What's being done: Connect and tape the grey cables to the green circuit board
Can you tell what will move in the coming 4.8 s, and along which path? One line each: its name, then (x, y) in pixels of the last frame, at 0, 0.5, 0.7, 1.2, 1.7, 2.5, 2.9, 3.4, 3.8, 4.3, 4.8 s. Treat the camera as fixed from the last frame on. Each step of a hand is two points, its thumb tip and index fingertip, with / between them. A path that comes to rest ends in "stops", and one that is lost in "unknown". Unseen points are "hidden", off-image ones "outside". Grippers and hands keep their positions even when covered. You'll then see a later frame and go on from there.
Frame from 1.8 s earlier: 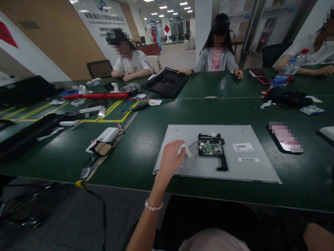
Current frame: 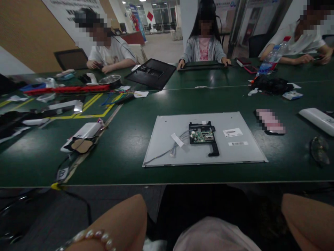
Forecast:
grey metal display panel: (202, 137) (202, 137) (202, 137) (202, 137) (188, 138) (170, 136) (162, 134) (152, 133) stops
green circuit board in black bracket: (202, 135) (202, 135) (202, 135) (202, 135) (202, 135) (202, 135) (202, 135) (202, 135) (150, 128) (147, 123) (137, 114)

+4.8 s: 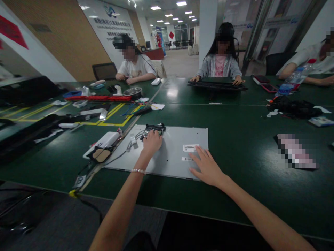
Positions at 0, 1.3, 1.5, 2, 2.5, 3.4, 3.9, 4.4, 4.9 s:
grey metal display panel: (164, 150) (164, 150) (164, 150) (164, 150) (164, 150) (164, 150) (170, 152) (179, 156) (192, 161)
long white tape strip: (134, 141) (134, 137) (134, 138) (134, 141) (146, 114) (156, 123) stops
left hand: (120, 138)/(118, 136) (95, 134)/(94, 130) (95, 139)/(95, 135) (93, 138)/(94, 137) (104, 115)/(104, 115) unknown

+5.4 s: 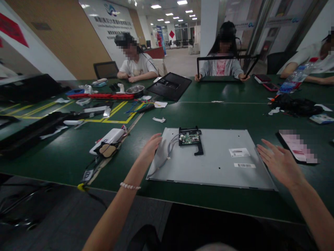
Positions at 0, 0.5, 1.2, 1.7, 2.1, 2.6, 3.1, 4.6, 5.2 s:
grey metal display panel: (208, 156) (219, 157) stops
green circuit board in black bracket: (189, 138) (189, 138) (204, 139) (208, 144) (220, 153) (224, 157) (223, 156) (220, 153) (220, 153)
long white tape strip: (159, 119) (159, 119) (159, 119) (159, 119) (159, 119) (159, 119) (159, 119) (159, 118) (184, 130)
left hand: (122, 139)/(122, 136) (134, 143)/(133, 136) (146, 151)/(140, 141) (147, 151)/(141, 141) (149, 152)/(142, 142) (151, 157)/(143, 144) unknown
right hand: (228, 147)/(217, 141) (227, 147)/(222, 142) (166, 146)/(164, 124) (168, 150)/(164, 129) (180, 157)/(176, 136) (186, 161)/(181, 140) stops

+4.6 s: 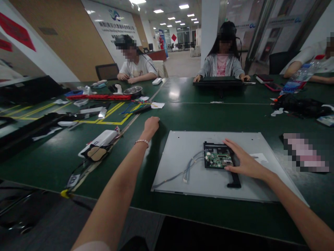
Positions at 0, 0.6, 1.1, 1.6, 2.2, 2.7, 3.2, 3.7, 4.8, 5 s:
grey cables: (190, 163) (190, 163) (190, 163) (190, 163) (190, 163) (190, 163) (190, 163) (190, 163) (200, 164) (200, 161)
long white tape strip: (158, 119) (183, 133) (184, 138) (181, 143) (181, 146) (181, 147) (182, 148) (181, 147) (193, 158) (196, 164)
small white tape piece: hidden hidden (190, 144) (190, 144) (188, 143) (202, 139) (231, 145) (230, 147) stops
left hand: (116, 124)/(118, 125) (139, 137)/(141, 136) (142, 147)/(143, 148) (140, 155)/(140, 157) (138, 158)/(138, 159) (139, 158)/(139, 160) (140, 159)/(141, 160) (140, 158)/(141, 159) (150, 169)/(152, 168) (151, 169)/(153, 169)
right hand: (183, 166)/(180, 142) (183, 166)/(181, 143) (184, 164)/(182, 142) (162, 152)/(157, 147) (144, 147)/(142, 149) (160, 143)/(155, 140) (180, 145)/(174, 145) (181, 146)/(177, 145) (158, 170)/(150, 165) (157, 169)/(151, 165)

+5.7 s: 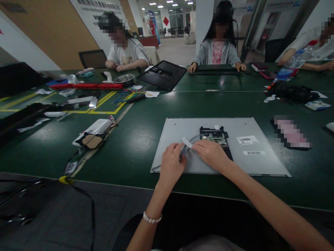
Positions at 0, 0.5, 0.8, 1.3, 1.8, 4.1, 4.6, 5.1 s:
long white tape strip: (187, 143) (185, 143) (184, 143) (189, 148) (190, 151) (184, 148) stops
left hand: (140, 156)/(143, 146) (140, 157)/(149, 150) (141, 156)/(149, 149) (145, 150)/(146, 149) (146, 151)/(146, 145) unknown
right hand: (154, 150)/(149, 150) (151, 155)/(148, 156) (150, 163)/(146, 158) (148, 182)/(145, 160) (153, 181)/(149, 164) (217, 155)/(214, 147) (216, 155)/(212, 147) (221, 154)/(221, 144)

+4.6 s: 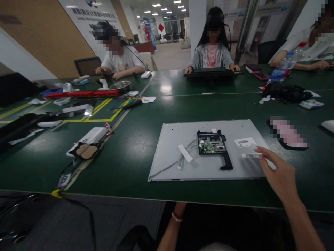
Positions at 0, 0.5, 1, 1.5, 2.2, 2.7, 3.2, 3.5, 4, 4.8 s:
grey metal display panel: (210, 149) (210, 149) (211, 148) (211, 148) (201, 148) (201, 146) (193, 144) (182, 143) (171, 140) (158, 135)
right hand: (214, 157)/(211, 149) (220, 157)/(219, 146) (218, 156)/(218, 146) (218, 155)/(219, 145) (218, 157)/(218, 148) (208, 162)/(201, 146) (195, 162)/(189, 146) (183, 164)/(176, 149) (166, 160)/(161, 144) (147, 156)/(144, 143)

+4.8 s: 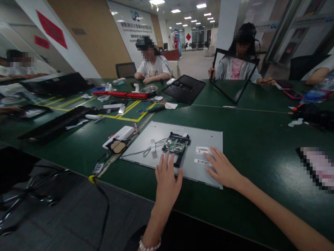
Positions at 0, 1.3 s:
green circuit board in black bracket: (176, 144) (168, 132)
left hand: (138, 167)/(134, 155) (134, 137)/(131, 132)

